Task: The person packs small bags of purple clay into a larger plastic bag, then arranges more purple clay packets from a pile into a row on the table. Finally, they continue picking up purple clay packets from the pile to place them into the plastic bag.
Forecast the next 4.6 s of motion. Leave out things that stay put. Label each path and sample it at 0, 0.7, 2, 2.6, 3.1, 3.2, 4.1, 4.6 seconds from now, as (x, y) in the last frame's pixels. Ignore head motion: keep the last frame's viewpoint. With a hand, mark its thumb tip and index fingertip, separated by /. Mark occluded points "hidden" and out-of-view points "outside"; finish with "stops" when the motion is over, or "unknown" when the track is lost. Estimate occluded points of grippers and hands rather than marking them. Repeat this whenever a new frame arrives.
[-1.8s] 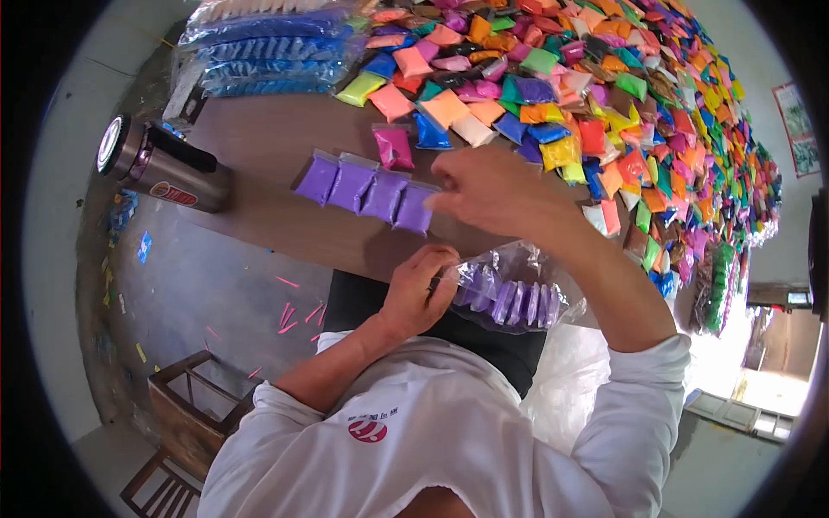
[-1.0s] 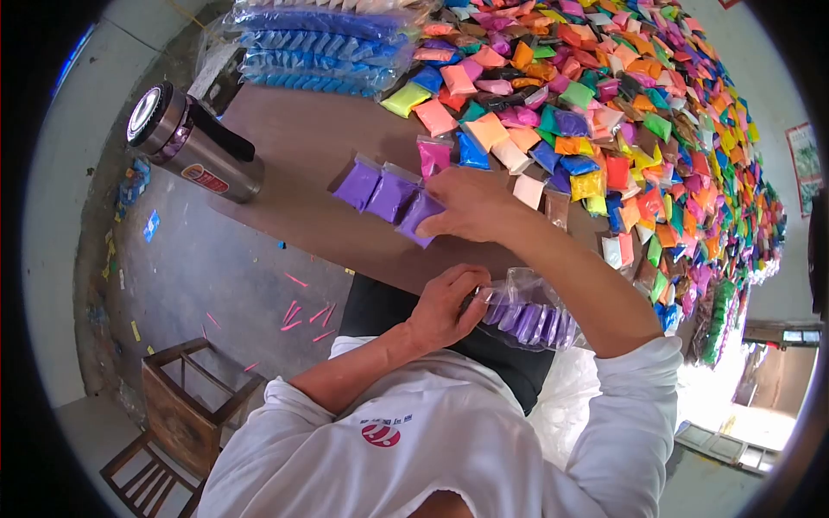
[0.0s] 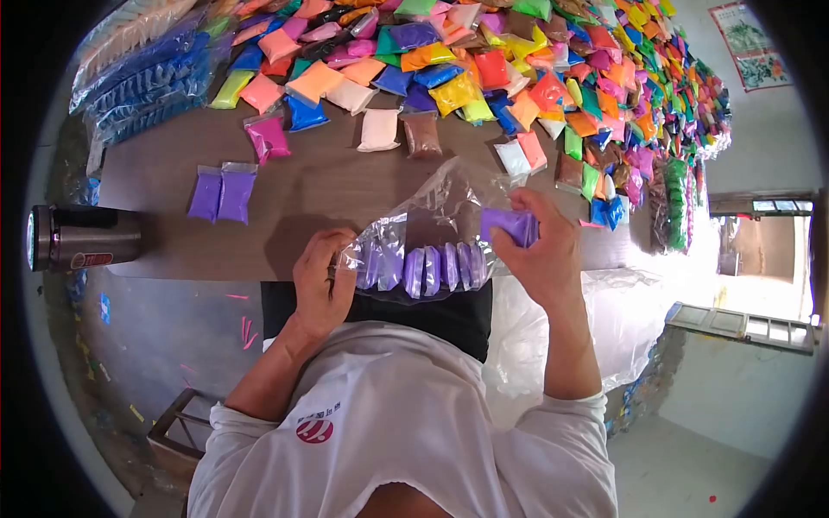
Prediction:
clear plastic bag of purple clay packets: (427, 249) (423, 256) (425, 258) (425, 262) (412, 225) (413, 217) stops
pair of purple clay packets: (508, 227) (497, 234) (497, 250) (503, 258) (486, 222) (482, 216) (488, 232) (484, 236)
left hand: (350, 257)/(348, 240) (351, 259)/(350, 243) (353, 261)/(352, 245) (353, 256)/(352, 242) (321, 208)/(333, 198) (321, 198)/(333, 190) (327, 199)/(335, 193) (329, 200)/(336, 196)
right hand: (500, 227)/(516, 193) (500, 239)/(498, 215) (502, 261)/(505, 247) (511, 267)/(506, 238) (499, 209)/(488, 192) (492, 202)/(479, 193) (488, 258)/(489, 215) (488, 263)/(490, 228)

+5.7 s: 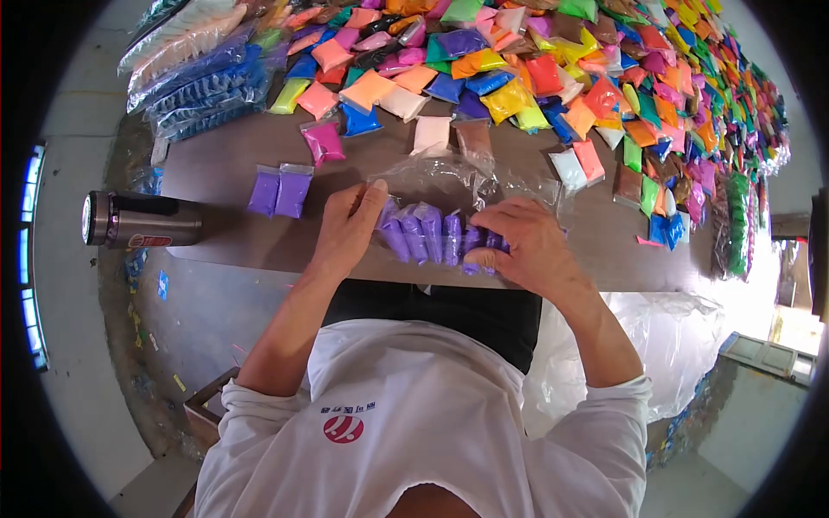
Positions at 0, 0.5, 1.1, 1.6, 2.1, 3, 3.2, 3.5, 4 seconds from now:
clear plastic bag of purple clay packets: (460, 220) (443, 210) (443, 216) (454, 239) (434, 240) (453, 235) (457, 238) stops
purple clay packet: (293, 192) (293, 192) (293, 192) (293, 192) (293, 192) (434, 181) (416, 197) (390, 198) (406, 204)
right hand: (470, 275)/(473, 211) (417, 252)/(418, 203) (397, 218)/(384, 201) (409, 228)/(412, 220) (292, 167)/(304, 154) (445, 163)/(452, 144) (424, 182)/(427, 175) (399, 194)/(408, 185) (404, 179)/(426, 188)

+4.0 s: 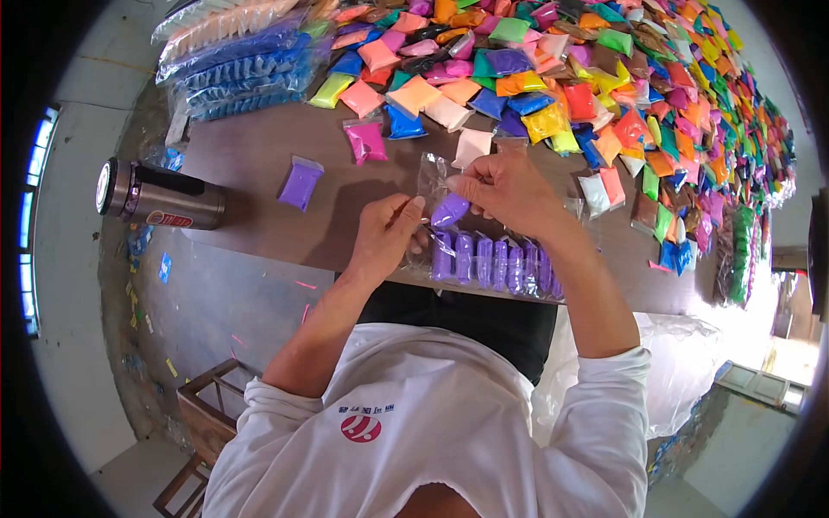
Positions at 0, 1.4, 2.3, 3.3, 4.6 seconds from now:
purple clay packet: (449, 211) (451, 226) (439, 251) stops
left hand: (422, 201)/(426, 219) (427, 201)/(431, 220) (419, 198)/(416, 220) (420, 198)/(421, 221) (400, 195)/(410, 214)
right hand: (452, 187)/(470, 198) (443, 205)/(452, 200) (431, 226)/(439, 224) (449, 269)/(463, 222) (459, 260)/(457, 229)

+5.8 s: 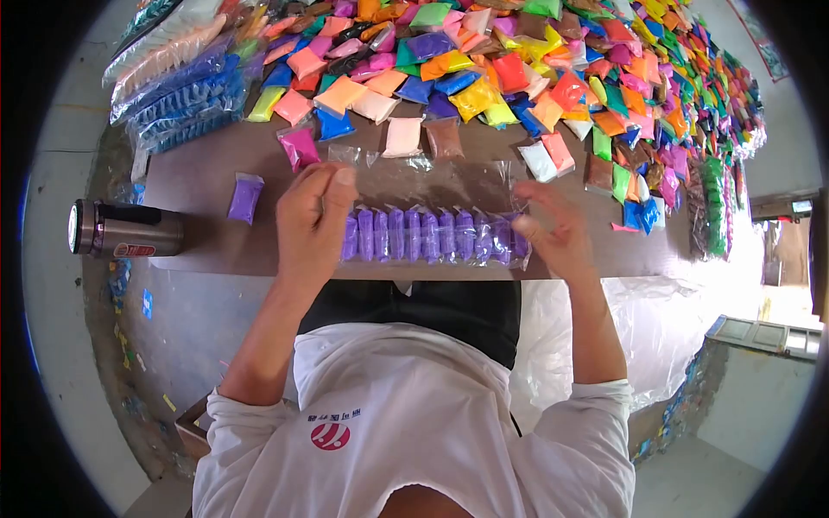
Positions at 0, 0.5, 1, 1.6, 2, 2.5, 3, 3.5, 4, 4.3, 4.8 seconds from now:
clear plastic bag of purple clay packets: (431, 220) (437, 221) (434, 221) (420, 219) (400, 238) (396, 233) (425, 215) (433, 216) (421, 215) (414, 212) (422, 219)
purple clay packet: (245, 198) (245, 198) (245, 198) (245, 198) (245, 198) (224, 197) (486, 161) (530, 154) (492, 170) (461, 179) (431, 185)
left hand: (348, 173)/(353, 180) (427, 215)/(401, 210) (412, 223)/(397, 212) (413, 218)/(401, 214) (403, 212)/(401, 189) (407, 222)/(408, 198) (409, 210)/(397, 209) (370, 180)/(365, 177) (315, 180)/(323, 186) (379, 185)/(374, 177) (422, 215)/(411, 210)
right hand: (508, 225)/(519, 191) (507, 243)/(518, 218) (508, 241)/(518, 216) (511, 200)/(515, 188) (239, 198)/(256, 175) (228, 209)/(234, 182) (496, 153)/(496, 131) (552, 139)/(540, 132) (503, 162)/(505, 152) (468, 177)/(468, 157) (433, 188)/(436, 174)

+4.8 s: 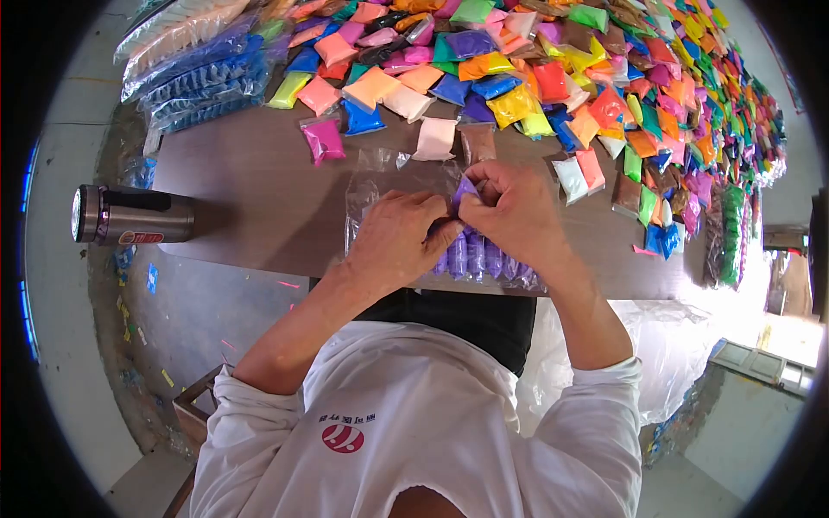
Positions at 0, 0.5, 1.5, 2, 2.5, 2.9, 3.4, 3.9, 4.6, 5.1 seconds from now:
purple clay packet: (465, 197) (471, 225) (472, 235) (474, 242) hidden hidden hidden hidden hidden hidden
right hand: (468, 201)/(471, 185) (470, 205)/(479, 202) (478, 222)/(473, 196) (462, 268)/(482, 217) (461, 279)/(478, 245) (486, 272)/(483, 234) (524, 256)/(544, 224) (490, 274)/(519, 228) (535, 270)/(556, 232) (529, 273)/(548, 240)

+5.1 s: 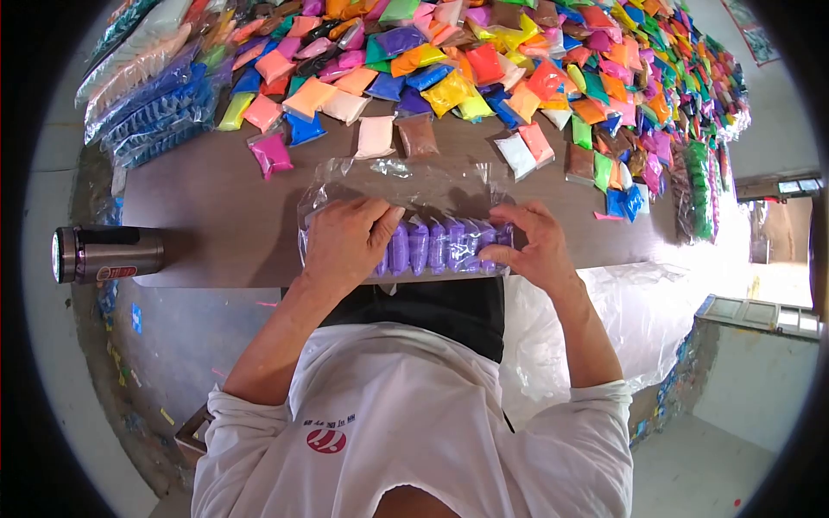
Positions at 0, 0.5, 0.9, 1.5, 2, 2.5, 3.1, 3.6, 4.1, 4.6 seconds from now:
left hand: (399, 213)/(384, 216) (400, 214)/(384, 217) (400, 212)/(381, 219) (390, 208)/(371, 216) (395, 209)/(374, 218) (396, 245)/(382, 224) (388, 232)/(383, 226) (391, 220)/(384, 213) stops
right hand: (483, 253)/(498, 218) (501, 238)/(508, 223) (506, 248)/(508, 234) (504, 228)/(500, 229) (451, 257)/(468, 210) (454, 232)/(461, 228) (412, 240)/(421, 226) (436, 185)/(445, 161) (421, 177)/(427, 171) (406, 216)/(414, 188)

